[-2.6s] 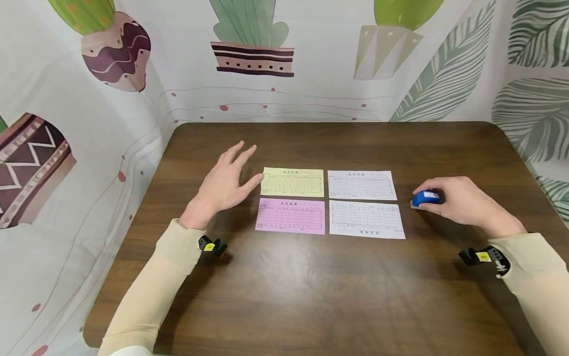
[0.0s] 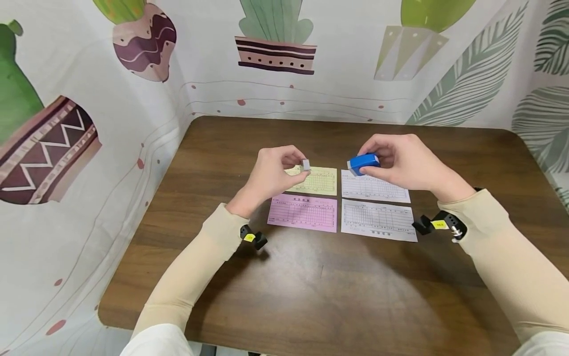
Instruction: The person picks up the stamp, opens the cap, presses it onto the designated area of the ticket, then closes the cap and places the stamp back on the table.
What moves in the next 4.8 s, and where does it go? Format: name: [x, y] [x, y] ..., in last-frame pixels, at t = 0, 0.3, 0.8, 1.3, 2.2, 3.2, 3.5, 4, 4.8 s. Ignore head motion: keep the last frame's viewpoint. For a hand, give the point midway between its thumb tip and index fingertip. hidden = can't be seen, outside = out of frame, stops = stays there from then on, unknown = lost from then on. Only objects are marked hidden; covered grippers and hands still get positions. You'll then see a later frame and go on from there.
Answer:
blue stamp: [363, 163] [365, 163] [370, 159] [375, 157] [393, 154] [406, 157] stops
gray stamp cap: [306, 165] [297, 167] [317, 180] [354, 207] [416, 251] [416, 256] stops
left hand: [308, 168] [301, 169] [323, 182] [363, 210] [422, 259] [421, 264] [422, 264] [420, 257] [343, 180]
right hand: [362, 166] [363, 166] [368, 162] [374, 158] [390, 155] [403, 156] stops

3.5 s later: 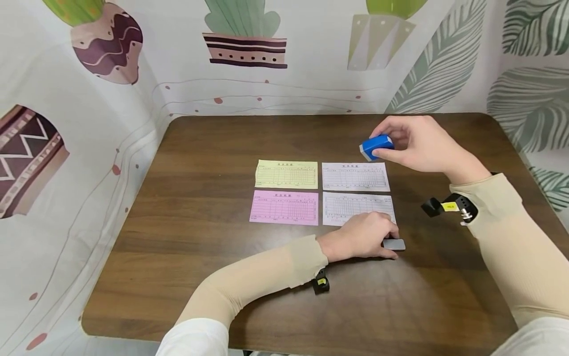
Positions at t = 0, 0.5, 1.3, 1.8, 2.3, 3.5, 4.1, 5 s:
blue stamp: [377, 147] [378, 146] [374, 146] [373, 147] [372, 149] [362, 153] [324, 157] [314, 163]
left hand: [399, 252] [397, 245] [319, 174] [302, 165] [292, 162] [281, 176] stops
right hand: [375, 146] [377, 146] [374, 146] [372, 148] [370, 150] [360, 154] [321, 159] [308, 165]

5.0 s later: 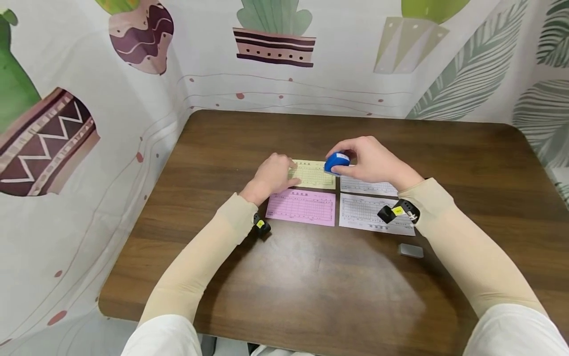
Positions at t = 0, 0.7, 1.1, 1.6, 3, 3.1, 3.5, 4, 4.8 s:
blue stamp: [337, 163] [332, 170] [329, 180] [328, 179] [328, 187] [328, 187] [327, 186] [326, 185] [325, 177]
right hand: [331, 166] [326, 172] [323, 180] [322, 182] [322, 190] [320, 189] [320, 189] [321, 187] [319, 179]

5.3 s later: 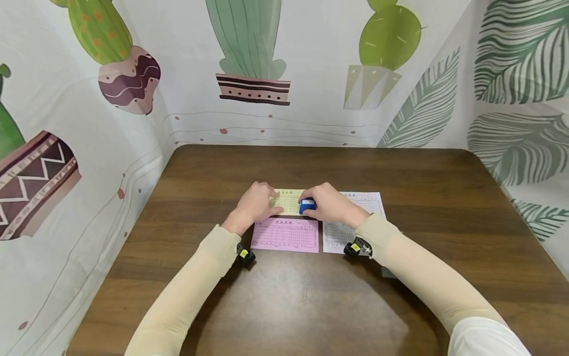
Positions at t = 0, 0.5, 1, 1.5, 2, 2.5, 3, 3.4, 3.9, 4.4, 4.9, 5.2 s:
blue stamp: [308, 207] [307, 207] [307, 207] [307, 207] [307, 207] [309, 197] [316, 190] [321, 187] [338, 181] [350, 176] [362, 174] [372, 174]
left hand: [283, 204] [282, 204] [282, 204] [282, 205] [282, 205] [282, 205] [282, 205] [282, 205] [282, 204] [281, 204] [288, 196] [301, 195]
right hand: [302, 209] [302, 210] [302, 209] [302, 210] [302, 212] [303, 201] [310, 194] [316, 191] [333, 184] [346, 178] [359, 175] [368, 175]

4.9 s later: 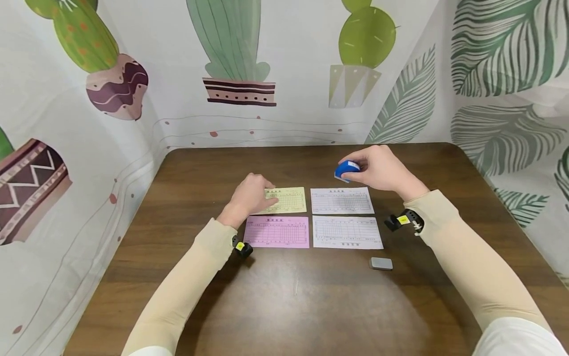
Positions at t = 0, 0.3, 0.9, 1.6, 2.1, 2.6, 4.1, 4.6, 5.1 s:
blue stamp: [347, 170] [355, 169] [366, 169] [371, 171] [375, 173] [377, 176] [374, 196] [369, 199] [368, 203]
left hand: [277, 194] [290, 193] [323, 192] [332, 198] [335, 200] stops
right hand: [343, 172] [352, 171] [362, 169] [368, 171] [372, 173] [374, 176] [370, 198] [365, 202] [363, 206]

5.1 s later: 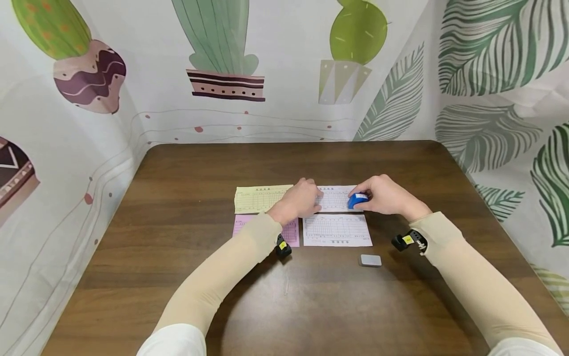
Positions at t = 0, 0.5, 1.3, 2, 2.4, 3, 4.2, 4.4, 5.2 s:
blue stamp: [357, 201] [356, 201] [356, 203] [356, 205] [356, 205] [355, 205] [358, 192] [363, 188] [366, 184]
right hand: [353, 204] [352, 205] [352, 207] [352, 208] [352, 208] [353, 208] [353, 198] [360, 191] [363, 188]

